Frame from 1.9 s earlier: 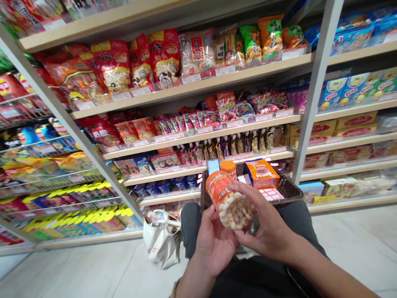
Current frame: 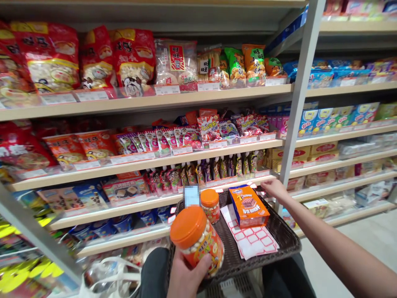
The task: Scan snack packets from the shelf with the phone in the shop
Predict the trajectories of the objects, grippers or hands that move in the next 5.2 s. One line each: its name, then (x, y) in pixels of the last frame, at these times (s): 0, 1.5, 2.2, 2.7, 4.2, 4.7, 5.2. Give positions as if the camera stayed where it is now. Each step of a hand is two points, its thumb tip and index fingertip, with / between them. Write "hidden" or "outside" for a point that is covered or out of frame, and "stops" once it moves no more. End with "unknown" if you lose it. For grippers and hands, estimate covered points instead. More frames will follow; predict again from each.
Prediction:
orange-lidded jar of biscuit balls: (197, 241) (206, 283) outside outside (205, 276) (211, 282) outside
small red-bordered white sticker: hidden (258, 242) (248, 272) (243, 266) hidden (219, 224) (243, 247)
left hand: (208, 250)/(193, 232) (221, 293)/(186, 256) outside/(205, 275) outside/(210, 280) (188, 273)/(203, 244) outside/(191, 252) outside/(212, 269)
right hand: (258, 183)/(260, 182) (257, 235)/(258, 242) (243, 271)/(248, 271) (236, 275)/(245, 268) (227, 291)/(222, 254) outside/(244, 260) outside/(243, 270)

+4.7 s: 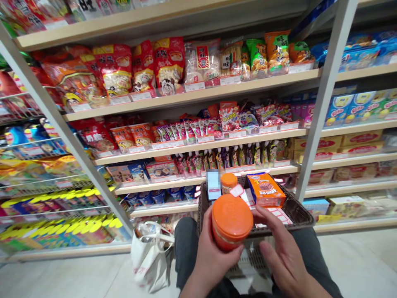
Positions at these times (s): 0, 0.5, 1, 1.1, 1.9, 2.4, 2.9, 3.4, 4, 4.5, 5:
orange-lidded jar of biscuit balls: (231, 223) (249, 237) (252, 209) (259, 206) (246, 186) (244, 183) (242, 180) stops
small red-bordered white sticker: (237, 191) (252, 204) (247, 182) (253, 178) (238, 168) (234, 168) (234, 165) (238, 166) hidden hidden hidden
left hand: (237, 244)/(216, 206) (252, 262)/(232, 217) (257, 232)/(236, 198) (256, 228)/(242, 194) (235, 187)/(237, 169) (233, 182)/(224, 168) (233, 182)/(223, 168) (235, 183)/(224, 169) (236, 185)/(223, 169) (229, 217)/(232, 207) (238, 240)/(239, 235)
right hand: (258, 240)/(256, 209) (267, 244)/(254, 215) (264, 229)/(267, 202) (256, 220)/(262, 200) (242, 190)/(247, 177) (244, 187)/(245, 172) (240, 183)/(245, 171) (240, 183)/(245, 173) (239, 183)/(246, 172) (245, 214)/(244, 209) (245, 215)/(247, 220)

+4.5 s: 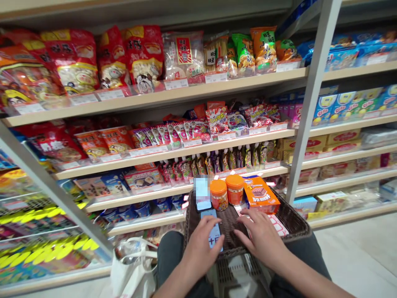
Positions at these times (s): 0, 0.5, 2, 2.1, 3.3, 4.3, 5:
red and white QQ cola candy packet: (271, 113) (271, 113) (271, 113) (271, 113) (257, 132) (227, 199) (227, 200)
left hand: (220, 235)/(224, 222) (232, 262)/(233, 254) unknown
right hand: (239, 229)/(238, 223) (239, 230)/(241, 235) (267, 147)/(264, 145) (270, 126)/(268, 123) (259, 144)/(261, 136) (237, 215)/(231, 203) (237, 215)/(233, 202)

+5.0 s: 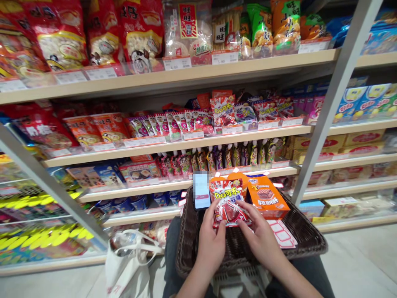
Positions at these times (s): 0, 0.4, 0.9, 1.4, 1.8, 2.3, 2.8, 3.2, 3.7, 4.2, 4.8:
red and white QQ cola candy packet: (228, 201) (228, 201) (229, 202) (230, 188) (226, 163) (227, 165) (217, 164) (214, 169) stops
left hand: (224, 220)/(219, 200) (225, 221)/(220, 201) (224, 222)/(219, 201) (223, 204)/(221, 185) (220, 175)/(220, 161) (222, 176)/(223, 168) (225, 175)/(224, 172) (216, 169)/(219, 171) (210, 168)/(219, 171) (209, 170)/(219, 171) (213, 168)/(221, 170)
right hand: (239, 219)/(235, 203) (240, 218)/(237, 202) (240, 216)/(243, 196) (236, 200)/(234, 190) (231, 171)/(230, 166) (230, 175)/(232, 167) (224, 187)/(220, 174) (223, 193)/(216, 181) (224, 192)/(218, 180) (225, 191)/(218, 180) (223, 190)/(219, 176)

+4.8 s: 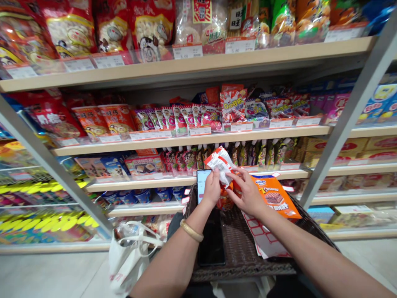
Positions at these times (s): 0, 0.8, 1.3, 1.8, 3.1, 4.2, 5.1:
red and white QQ cola candy packet: (221, 166) (296, 108) (306, 94) (302, 100) (293, 88) (234, 159) (235, 160)
left hand: (220, 166)/(227, 169) (273, 130)/(283, 122) (296, 109)/(303, 105) (300, 114)/(297, 121) (278, 102)/(283, 83) (234, 166)/(232, 163) (233, 170)/(231, 163)
right hand: (228, 189)/(226, 175) (301, 120)/(296, 117) (324, 100)/(314, 100) (298, 107)/(303, 103) (291, 105)/(310, 79) (239, 170)/(239, 162) (240, 170)/(240, 163)

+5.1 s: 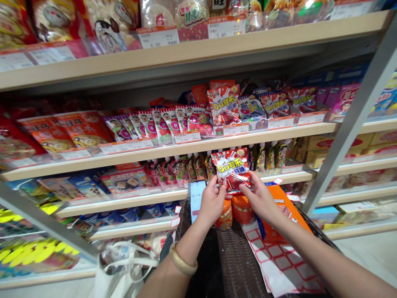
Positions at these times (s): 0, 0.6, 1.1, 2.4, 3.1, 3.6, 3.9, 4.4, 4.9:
red and white QQ cola candy packet: (232, 170) (232, 170) (233, 170) (238, 171) (217, 176) stops
left hand: (231, 184)/(227, 173) (230, 185)/(227, 173) (229, 185)/(227, 174) (232, 190)/(230, 175) (209, 177)/(228, 180) stops
right hand: (238, 183)/(238, 173) (239, 184)/(237, 175) (238, 184)/(237, 174) (238, 188)/(242, 182) (228, 210)/(218, 197) stops

